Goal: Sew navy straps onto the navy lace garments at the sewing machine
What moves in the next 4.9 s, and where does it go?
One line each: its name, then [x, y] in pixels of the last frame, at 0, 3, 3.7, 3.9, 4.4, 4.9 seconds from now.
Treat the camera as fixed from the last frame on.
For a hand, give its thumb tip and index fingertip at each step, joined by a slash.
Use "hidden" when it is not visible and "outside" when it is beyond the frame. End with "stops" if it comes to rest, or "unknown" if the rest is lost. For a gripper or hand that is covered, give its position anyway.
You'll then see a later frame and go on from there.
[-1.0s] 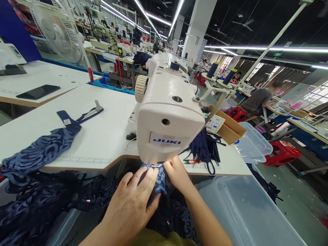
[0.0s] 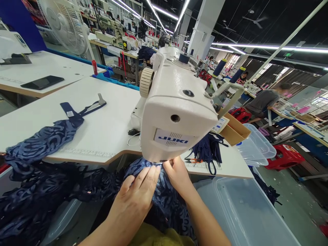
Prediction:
navy lace garment: [161, 190] [155, 189] [147, 201] [148, 203] [152, 202] [154, 201]
navy strap: hidden hidden [164, 167] [165, 163] [170, 161] [169, 161]
left hand: [150, 185]/[161, 171] [152, 191]/[159, 177] [151, 187]/[158, 180] [150, 188]/[159, 179] [150, 189]/[158, 178] [153, 185]/[160, 177]
right hand: [167, 160]/[167, 162] [181, 165]/[178, 165] [169, 166]/[169, 170] [163, 168]/[165, 167] [163, 167]/[167, 160] [163, 167]/[167, 160]

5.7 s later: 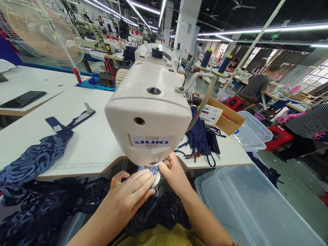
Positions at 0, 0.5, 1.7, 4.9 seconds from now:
navy lace garment: [148, 205] [153, 205] [154, 203] [151, 193]
left hand: [149, 189]/[157, 177] [153, 184]/[158, 173] [156, 185]/[155, 173] [137, 192]/[146, 175]
right hand: [159, 164]/[160, 155] [155, 156]/[152, 152] [153, 154]/[146, 151] [152, 174]/[152, 175]

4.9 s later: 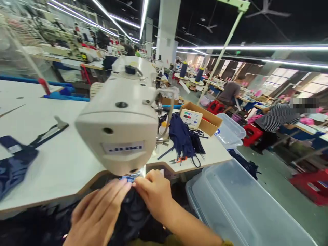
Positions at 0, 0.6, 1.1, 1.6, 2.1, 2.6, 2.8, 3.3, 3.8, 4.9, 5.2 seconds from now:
navy lace garment: [134, 205] [142, 204] [144, 202] [145, 197] [148, 196] [112, 197] [121, 187] [125, 214] [123, 222] stops
left hand: [118, 207]/[128, 187] [135, 195]/[141, 181] [136, 193]/[141, 179] [133, 193]/[137, 181] [155, 210]/[141, 182] [95, 213]/[105, 186] [122, 211]/[139, 192] [118, 207]/[136, 188] [115, 206]/[133, 185] [112, 208]/[128, 186] [114, 208]/[129, 186]
right hand: [135, 185]/[136, 186] [145, 173]/[145, 172] [145, 172]/[146, 173] [153, 174]/[152, 176] [173, 178]/[179, 182] [151, 177]/[152, 171] [142, 179]/[142, 174] [146, 179]/[138, 174] [144, 173]/[140, 184] [143, 174]/[138, 181] [145, 173]/[136, 175]

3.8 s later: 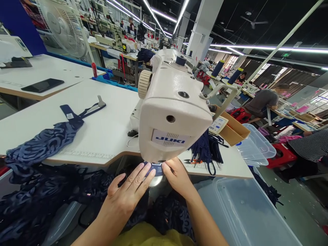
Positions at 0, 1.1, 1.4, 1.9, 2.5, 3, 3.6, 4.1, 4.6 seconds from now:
navy lace garment: [142, 202] [141, 200] [142, 201] [147, 188] [147, 220] [140, 197] [143, 196] [153, 209] [153, 211]
navy strap: hidden hidden hidden hidden hidden [58, 203] [46, 168] [152, 184] [155, 185]
left hand: [136, 184]/[155, 172] [134, 186]/[151, 171] [136, 187]/[152, 172] [141, 194]/[157, 180] [130, 202]/[111, 215] [35, 204]/[38, 210] [26, 160]/[20, 169] [154, 187]/[152, 192] [150, 196]/[155, 188]
right hand: [164, 164]/[159, 172] [163, 164]/[158, 169] [165, 164]/[157, 163] [164, 171]/[165, 171] [214, 182]/[210, 183] [213, 164]/[212, 164] [203, 170]/[203, 169] [162, 191]/[158, 186] [160, 190]/[158, 185]

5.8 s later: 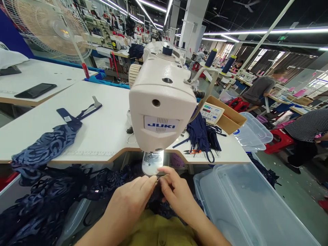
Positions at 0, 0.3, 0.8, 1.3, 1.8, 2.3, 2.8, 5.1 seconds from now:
navy lace garment: hidden [163, 198] [162, 195] [168, 189] [166, 194] [172, 193] [165, 188] [128, 156]
navy strap: [158, 178] [158, 177] [160, 183] [156, 188] [161, 185] [182, 181] [185, 190] [156, 159]
left hand: [151, 188]/[156, 180] [153, 188]/[158, 179] [154, 190]/[157, 185] [157, 195]/[158, 189] [161, 200]/[160, 204] [160, 198]/[161, 198] [160, 199]/[162, 190] [156, 170]/[158, 160]
right hand: [163, 182]/[156, 173] [164, 178]/[159, 178] [163, 187]/[159, 180] [168, 183]/[167, 188] [162, 193]/[158, 191] [164, 197]/[166, 195] [165, 196]/[167, 196] [160, 148]/[156, 150]

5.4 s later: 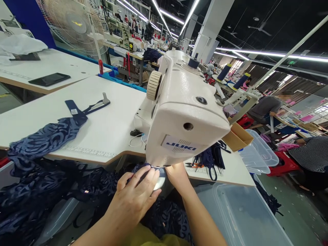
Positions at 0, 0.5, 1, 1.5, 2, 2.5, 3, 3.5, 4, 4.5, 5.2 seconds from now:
navy lace garment: [154, 202] [165, 211] [138, 230] [126, 206] [119, 187] [121, 190] stops
navy strap: [160, 172] [162, 170] [201, 199] hidden hidden hidden hidden hidden hidden hidden hidden
navy lace garment: [175, 219] [175, 219] [174, 220] [173, 221] [172, 221] [169, 214] [174, 225] [155, 217] [159, 217] [161, 202] [160, 202]
left hand: [158, 186]/[162, 174] [158, 188]/[165, 176] [137, 211]/[139, 200] [94, 212]/[95, 203] [125, 194]/[123, 182] [159, 216]/[157, 217] [173, 208]/[174, 216] [153, 210]/[157, 208] [156, 203]/[159, 197] [155, 196]/[163, 180] [155, 189]/[160, 173]
right hand: [165, 158]/[159, 156] [166, 158]/[161, 157] [196, 212]/[189, 216] unknown

